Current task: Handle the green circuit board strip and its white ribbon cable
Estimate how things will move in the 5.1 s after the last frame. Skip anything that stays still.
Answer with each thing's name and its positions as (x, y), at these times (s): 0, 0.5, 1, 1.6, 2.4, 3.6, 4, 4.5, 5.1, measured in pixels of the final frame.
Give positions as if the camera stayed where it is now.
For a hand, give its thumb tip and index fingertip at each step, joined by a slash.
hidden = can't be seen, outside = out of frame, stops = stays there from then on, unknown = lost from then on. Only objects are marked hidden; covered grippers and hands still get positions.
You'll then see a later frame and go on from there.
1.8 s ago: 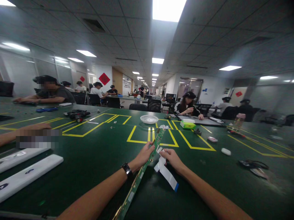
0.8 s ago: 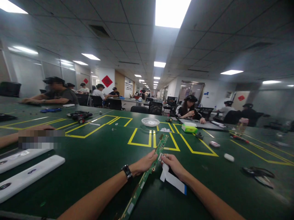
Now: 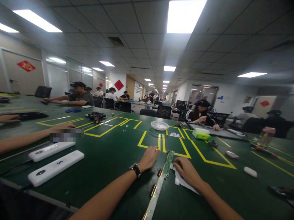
long green circuit board strip: (160, 182) (161, 180) (160, 175) (160, 179) (159, 178) (153, 175) (151, 180) (152, 182) (154, 184)
white ribbon cable with blue tip: (181, 182) (184, 178) (183, 178) (181, 182) (180, 179) (182, 185) (178, 188) (178, 188) (181, 189)
left hand: (159, 150)/(160, 150) (159, 149)/(160, 150) (160, 152)/(160, 152) (160, 155)/(161, 155) (161, 155)/(162, 155) (164, 156)/(166, 155) (166, 154)/(166, 156) (168, 156)/(168, 158) (170, 160)/(170, 163)
right hand: (175, 164)/(175, 165) (179, 163)/(178, 163) (178, 164)/(177, 166) (174, 168)/(172, 169) (174, 164)/(173, 167) (172, 166)/(174, 166) (170, 162)/(171, 170) stops

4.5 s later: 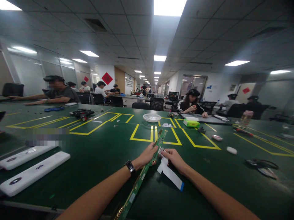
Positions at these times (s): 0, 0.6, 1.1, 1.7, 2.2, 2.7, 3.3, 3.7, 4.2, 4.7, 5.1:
long green circuit board strip: (144, 171) (147, 173) (151, 170) (153, 170) (151, 165) (152, 164) (142, 167) (143, 169) (144, 169) (145, 170) (145, 173)
white ribbon cable with blue tip: (170, 173) (172, 174) (173, 172) (175, 167) (173, 166) (173, 164) (175, 161) (175, 161) (174, 166) (172, 171) (170, 172)
left hand: (160, 145)/(159, 147) (161, 148)/(162, 152) (162, 148)/(162, 150) (152, 142)/(151, 138) (151, 141)/(151, 138) (151, 143)/(152, 143) (156, 150)/(158, 144) (157, 157)/(158, 154) (155, 148)/(156, 141) (158, 145)/(157, 144) (160, 145)/(158, 145)
right hand: (161, 151)/(161, 158) (162, 152)/(162, 159) (162, 151)/(162, 158) (169, 153)/(168, 155) (168, 152)/(167, 154) (168, 151)/(167, 153) (171, 148)/(170, 150) (171, 149)/(170, 148) (167, 150)/(169, 152) (161, 152)/(163, 153) (162, 150)/(164, 155)

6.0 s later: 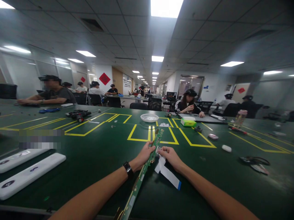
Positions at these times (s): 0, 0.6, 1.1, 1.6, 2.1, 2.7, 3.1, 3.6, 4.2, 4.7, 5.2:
long green circuit board strip: (143, 172) (143, 172) (144, 172) (144, 173) (145, 172) (152, 165) (157, 157) (158, 151) (151, 159) (148, 166) (150, 167)
white ribbon cable with blue tip: (166, 172) (167, 172) (170, 170) (170, 173) (170, 172) (174, 162) (177, 160) (176, 159) (171, 162) stops
left hand: (156, 146)/(155, 144) (157, 145)/(155, 144) (158, 148)/(159, 146) (160, 150)/(160, 146) (159, 150)/(160, 147) (148, 140)/(151, 142) (149, 142)/(150, 141) (148, 141)/(149, 139) (147, 140)/(149, 141) (148, 143)/(151, 144) (149, 143)/(151, 146)
right hand: (158, 151)/(161, 155) (158, 151)/(161, 155) (158, 151)/(161, 155) (158, 152)/(161, 158) (158, 151)/(160, 158) (165, 145)/(166, 150) (171, 148)/(171, 148) (173, 147)/(172, 148) (166, 150)/(164, 151) (164, 152)/(161, 153) (166, 153)/(162, 153)

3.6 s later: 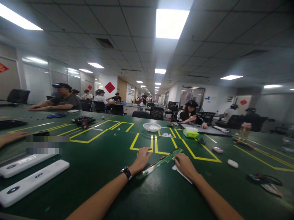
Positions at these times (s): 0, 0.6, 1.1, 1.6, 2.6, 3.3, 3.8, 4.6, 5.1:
long green circuit board strip: (160, 163) (153, 172) (151, 179) (152, 180) (147, 182) (147, 182) (146, 182) (155, 167) (151, 169)
white ribbon cable with blue tip: (180, 173) (175, 176) (173, 178) (174, 177) (169, 182) (169, 180) (169, 181) (177, 173) (174, 174)
left hand: (152, 152)/(153, 150) (150, 150)/(152, 152) (152, 153)/(154, 155) (152, 154)/(154, 157) (153, 153)/(154, 156) (152, 155)/(154, 156) (152, 156)/(154, 156) (151, 154)/(153, 154) (147, 149)/(149, 144)
right hand: (176, 159)/(175, 161) (170, 162)/(167, 164) (168, 164)/(165, 165) (169, 165)/(165, 165) (163, 169)/(159, 169) (164, 168)/(160, 168) (164, 168)/(160, 168) (173, 160)/(171, 161) (170, 162)/(167, 162)

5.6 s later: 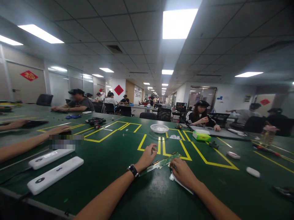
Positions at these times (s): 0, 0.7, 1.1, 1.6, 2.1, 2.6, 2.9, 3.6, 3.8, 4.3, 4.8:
long green circuit board strip: (159, 164) (166, 162) (151, 179) (156, 175) (153, 177) (153, 179) (154, 180) (149, 186) (149, 186) (150, 185) (154, 187)
white ribbon cable with blue tip: (178, 182) (183, 181) (183, 182) (184, 187) (183, 192) (178, 190) (179, 193) (176, 191) (176, 192) (177, 192) (183, 194)
left hand: (156, 152)/(158, 147) (164, 171)/(166, 166) (162, 170)/(165, 157) (162, 160)/(162, 154) (164, 154)/(162, 158) (167, 155)/(166, 159) (168, 156)/(167, 159) (168, 158)/(168, 159) (168, 158)/(168, 159) (168, 159)/(168, 160) (171, 163)/(171, 165)
right hand: (174, 168)/(171, 168) (178, 166)/(175, 167) (176, 169)/(173, 165) (175, 170)/(174, 168) (170, 168)/(172, 174) (170, 165)/(171, 171) (170, 165)/(173, 172) (170, 165)/(172, 172) (170, 166)/(172, 172) (170, 165)/(173, 172) (171, 167)/(174, 174)

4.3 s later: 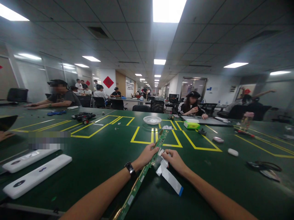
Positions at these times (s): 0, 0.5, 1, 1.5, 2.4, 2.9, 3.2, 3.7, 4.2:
long green circuit board strip: (143, 173) (147, 174) (151, 170) (152, 167) (153, 160) (153, 156) (153, 156) (150, 159) (152, 156)
white ribbon cable with blue tip: (169, 176) (174, 177) (174, 174) (175, 174) (176, 168) (174, 168) (173, 169) (173, 168) (174, 164)
left hand: (160, 147)/(160, 148) (163, 151)/(163, 153) (162, 150)/(163, 151) (161, 148)/(163, 153) (149, 141)/(150, 142) (146, 141)/(147, 142) (146, 142)/(148, 142) (146, 142)/(148, 143) (147, 144)/(149, 144)
right hand: (162, 153)/(165, 159) (163, 154)/(166, 161) (162, 152)/(163, 159) (162, 153)/(163, 160) (170, 154)/(169, 155) (168, 154)/(167, 153) (168, 156)/(167, 155) (166, 156)/(165, 155) (167, 156)/(164, 151)

